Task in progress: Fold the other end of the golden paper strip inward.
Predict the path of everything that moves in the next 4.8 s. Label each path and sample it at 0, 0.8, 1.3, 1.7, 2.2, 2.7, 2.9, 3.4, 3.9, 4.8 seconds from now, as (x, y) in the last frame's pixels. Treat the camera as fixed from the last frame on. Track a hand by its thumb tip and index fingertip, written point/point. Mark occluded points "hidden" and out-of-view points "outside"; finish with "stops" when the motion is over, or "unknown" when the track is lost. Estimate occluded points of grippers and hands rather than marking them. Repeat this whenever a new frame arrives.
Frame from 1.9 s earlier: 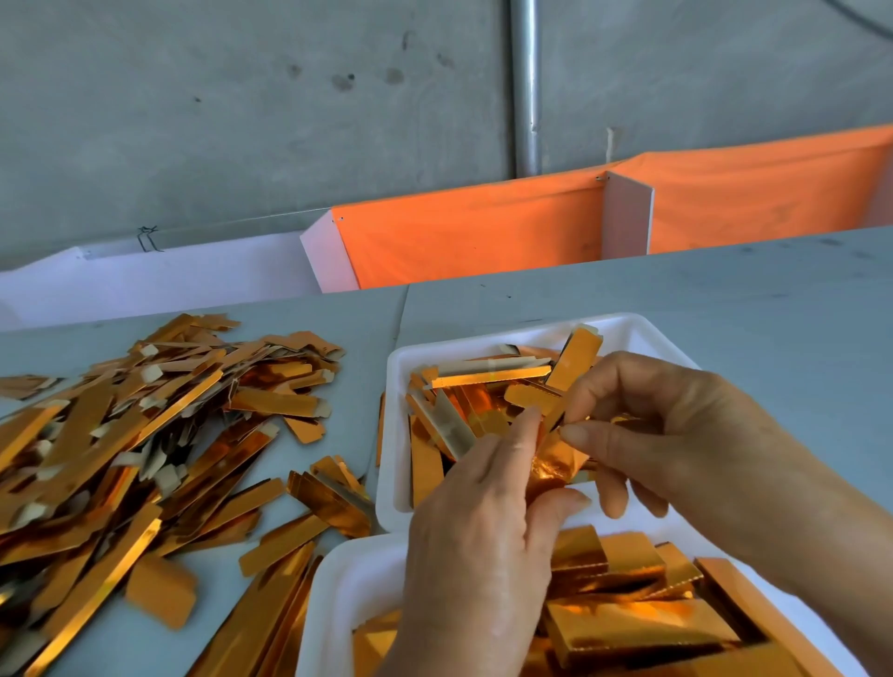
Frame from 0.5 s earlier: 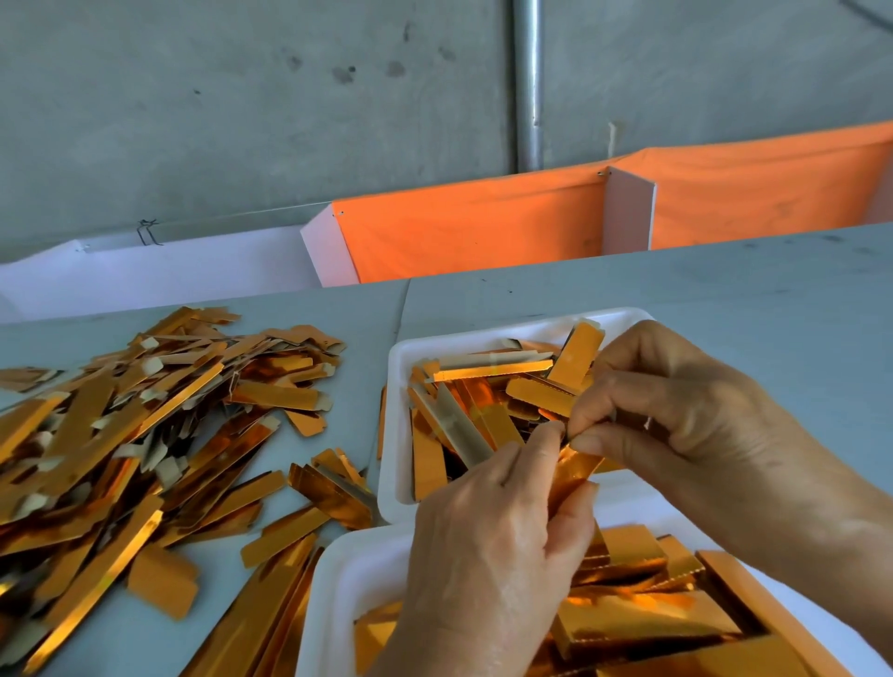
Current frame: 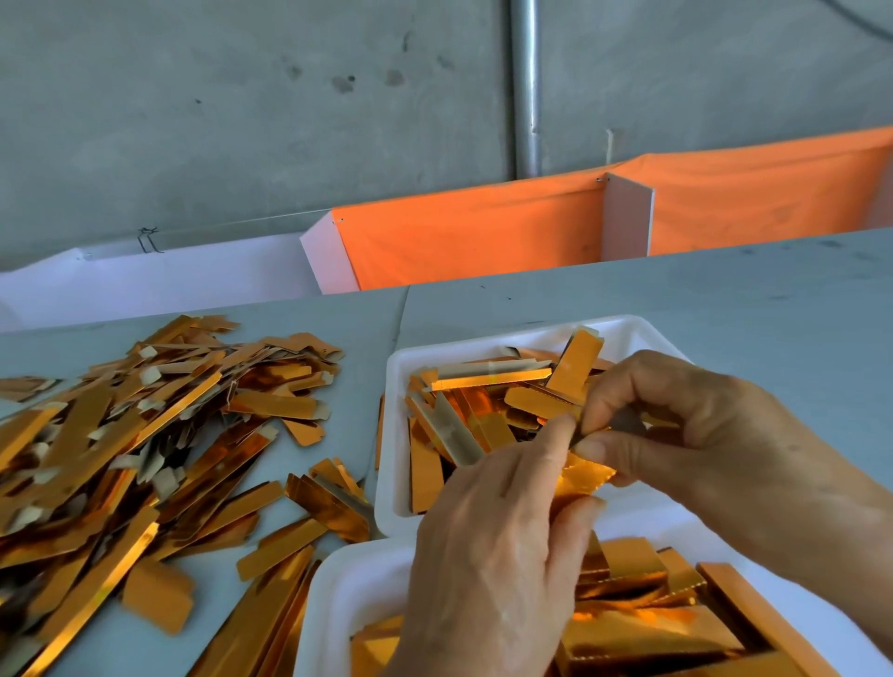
golden paper strip: (575, 477) (547, 467) (554, 483) (558, 487) (559, 489) (552, 488) (553, 491) (558, 497) stops
left hand: (621, 507)/(594, 426) (588, 500)/(594, 431) (585, 513)/(620, 418) (582, 504)/(616, 407) (606, 508)/(610, 397) (616, 517)/(583, 442) (611, 520)/(590, 435) (619, 526)/(599, 460) (629, 526)/(615, 477) (614, 517)/(591, 463)
right hand: (564, 450)/(571, 426) (610, 406)/(564, 398) (627, 444)/(596, 449) (595, 433)/(608, 439) (615, 463)/(615, 461) (641, 434)/(580, 426) (625, 473)/(585, 445) (614, 471)/(598, 458) (617, 475)/(598, 461) (617, 471)/(568, 456)

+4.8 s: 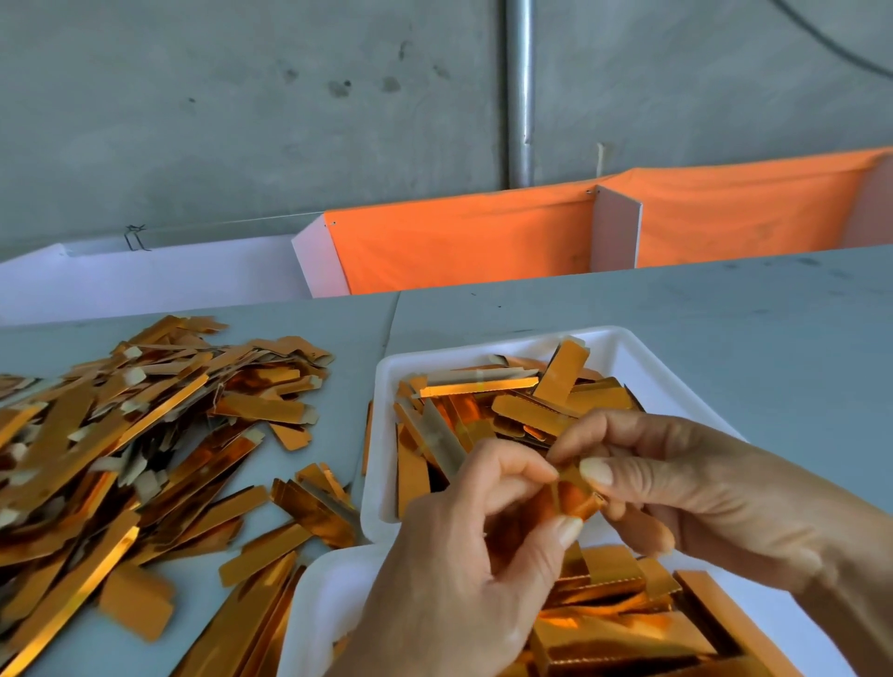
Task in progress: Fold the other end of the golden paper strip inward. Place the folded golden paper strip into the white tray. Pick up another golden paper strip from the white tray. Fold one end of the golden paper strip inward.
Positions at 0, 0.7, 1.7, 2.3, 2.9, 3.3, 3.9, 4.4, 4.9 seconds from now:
golden paper strip: (541, 511) (585, 612) stops
golden paper strip: (539, 416) (548, 422) (559, 443) (551, 436) (558, 443) (539, 433) (544, 441) (540, 447) (536, 444)
left hand: (593, 525)/(573, 472) (609, 534)/(611, 493) (549, 501)/(535, 457) (560, 471)/(547, 451) (610, 493)/(558, 417) (544, 470)/(531, 371) (579, 489)/(521, 394) (559, 513)/(523, 431) (553, 502)/(543, 427)
right hand: (597, 480)/(551, 464) (584, 440)/(596, 428) (571, 459)/(552, 450) (599, 430)/(573, 410) (603, 420)/(568, 393) (569, 403)/(573, 380) (577, 426)/(572, 418) (544, 428)/(540, 442) (555, 440)/(528, 442)

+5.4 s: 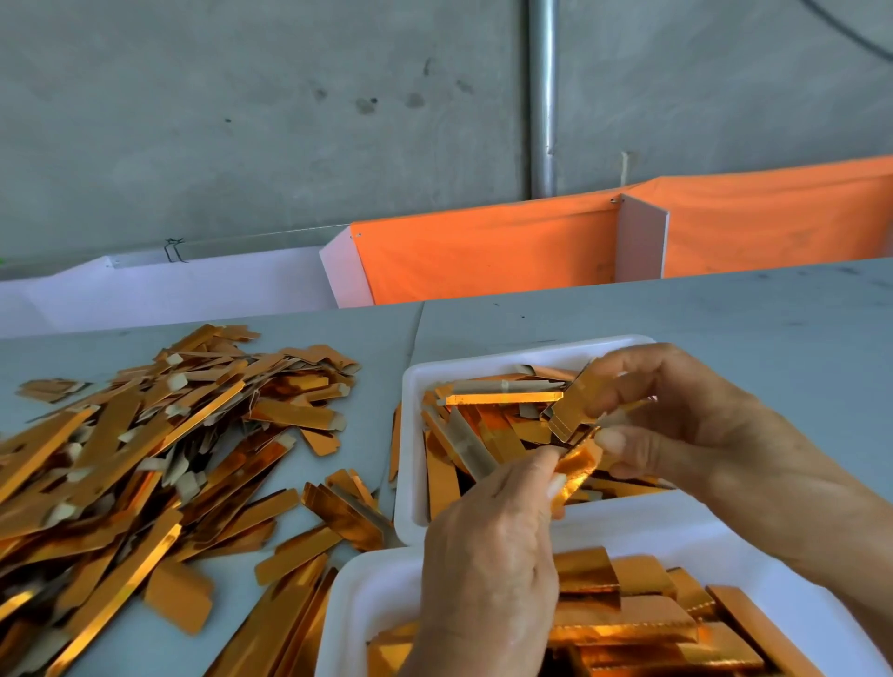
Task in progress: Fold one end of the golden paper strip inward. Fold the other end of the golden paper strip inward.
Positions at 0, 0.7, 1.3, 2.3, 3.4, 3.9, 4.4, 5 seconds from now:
golden paper strip: (573, 469) (592, 476) (563, 473) (562, 492) (567, 496) (560, 491) (560, 426) (563, 475)
left hand: (575, 486)/(587, 438) (648, 511)/(605, 446) (604, 503)/(594, 428) (614, 531)/(603, 462) (617, 540)/(598, 434) (615, 520)/(593, 446) (552, 517)/(572, 375) (556, 468)/(574, 440)
right hand: (605, 449)/(586, 404) (592, 421)/(584, 430) (647, 483)/(608, 440) (636, 479)/(604, 452) (630, 477)/(601, 459) unknown

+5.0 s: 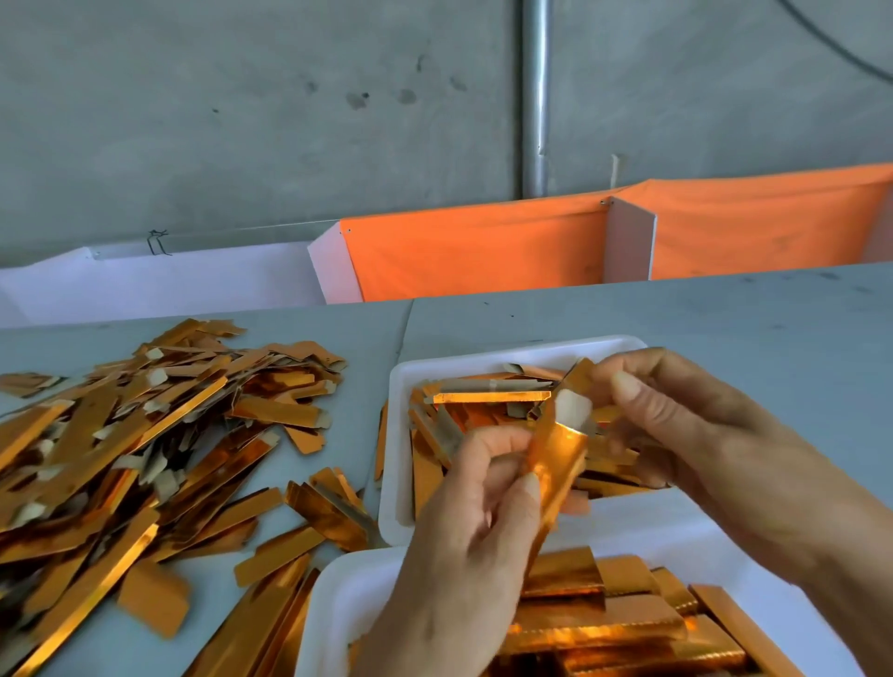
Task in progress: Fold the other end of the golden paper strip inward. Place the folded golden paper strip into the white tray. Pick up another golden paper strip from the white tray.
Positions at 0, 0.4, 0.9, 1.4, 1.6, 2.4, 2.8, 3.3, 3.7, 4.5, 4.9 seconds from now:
golden paper strip: (550, 475) (549, 482) (543, 484) (544, 489) (547, 490) (555, 494) (564, 497) (561, 502) (591, 576) (645, 658) (645, 658)
golden paper strip: hidden hidden hidden hidden hidden hidden hidden hidden (580, 464) (564, 454) (585, 428)
left hand: (543, 468)/(561, 440) (595, 511)/(580, 459) (592, 514)/(587, 442) (576, 519)/(574, 450) (578, 524)/(573, 448) (582, 529)/(579, 451) (591, 529)/(581, 441) (604, 522)/(607, 455) (664, 596)/(620, 485) (588, 532)/(603, 534) (519, 454)/(512, 394)
right hand: (605, 378)/(581, 397) (608, 449)/(575, 434) (600, 478)/(583, 453) (607, 448)/(572, 452) (585, 473)/(567, 461) (588, 471)/(580, 457) (590, 470)/(597, 465) (606, 471)/(582, 464) (625, 411)/(632, 424) (598, 454)/(598, 464) (631, 410)/(587, 400)

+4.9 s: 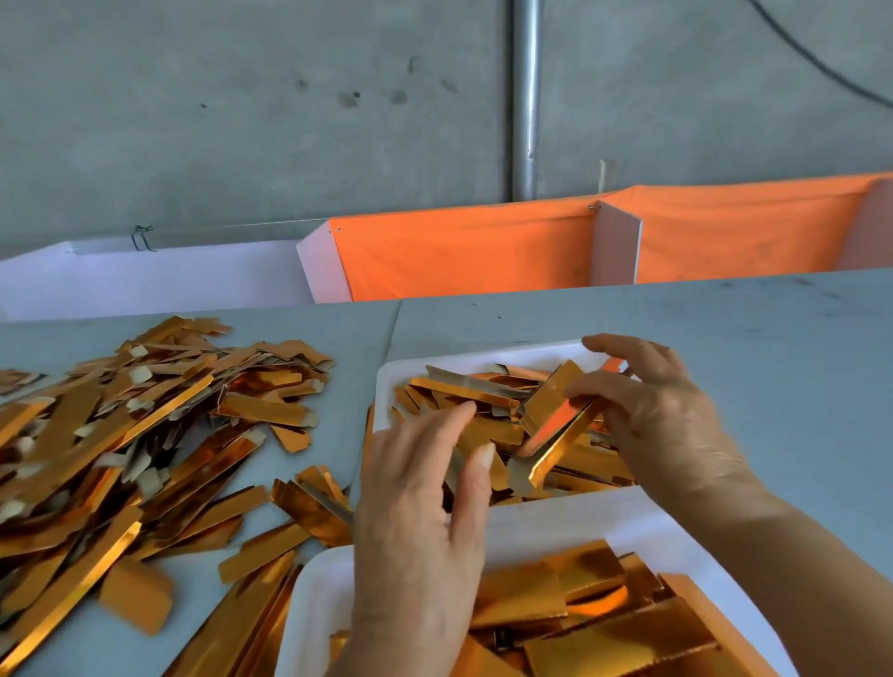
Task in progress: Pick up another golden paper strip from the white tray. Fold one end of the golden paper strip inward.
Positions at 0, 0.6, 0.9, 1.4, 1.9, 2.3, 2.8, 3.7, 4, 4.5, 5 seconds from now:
golden paper strip: (564, 426) (526, 415) (526, 412) (493, 400) (525, 414) (513, 419) (485, 415) (487, 410) (519, 422) (551, 460) (539, 465)
left hand: (499, 450)/(493, 392) (565, 491)/(529, 435) (573, 484)/(537, 444) (508, 461)/(501, 436) (523, 482)/(537, 448) (522, 471)/(539, 448) (499, 460)/(504, 425) (534, 464)/(518, 412) (544, 473)/(524, 430) (561, 501)/(534, 418) (531, 470)/(529, 467)
right hand: (609, 409)/(567, 399) (598, 391)/(586, 351) (561, 412)/(590, 383) (513, 445)/(509, 404) (526, 458)/(530, 447) (539, 446)/(535, 448) (512, 430)/(519, 438) (521, 419)/(484, 423) (512, 472)/(518, 384) (519, 408)/(552, 401) (583, 418)/(565, 411)

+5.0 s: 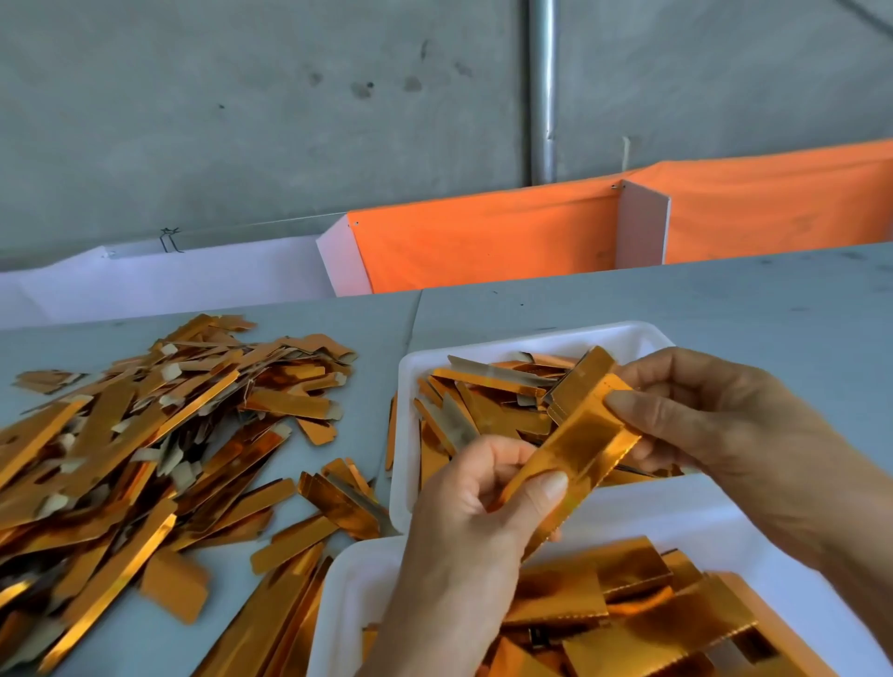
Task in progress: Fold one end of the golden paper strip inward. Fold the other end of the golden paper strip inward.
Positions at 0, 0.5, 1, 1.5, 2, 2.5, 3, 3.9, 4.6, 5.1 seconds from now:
golden paper strip: (573, 458) (594, 442) (567, 490) (569, 445) (581, 454) (594, 463) (583, 475) (553, 487) (590, 458) (579, 473)
left hand: (563, 463)/(561, 460) (627, 499)/(582, 438) (577, 460)/(601, 470) (601, 513)/(562, 421) (585, 511)/(562, 418) (576, 496)/(576, 414) (566, 520)/(571, 436) (531, 473)/(503, 438) (593, 481)/(582, 449) (563, 485)/(551, 481)
right hand: (619, 407)/(599, 399) (618, 386)/(604, 383) (626, 401)/(619, 443) (611, 393)/(585, 436) (614, 456)/(590, 443) (658, 485)/(557, 468) (587, 478)/(547, 478) (593, 526)/(575, 508) (612, 475)/(592, 449) (612, 468)/(577, 471)

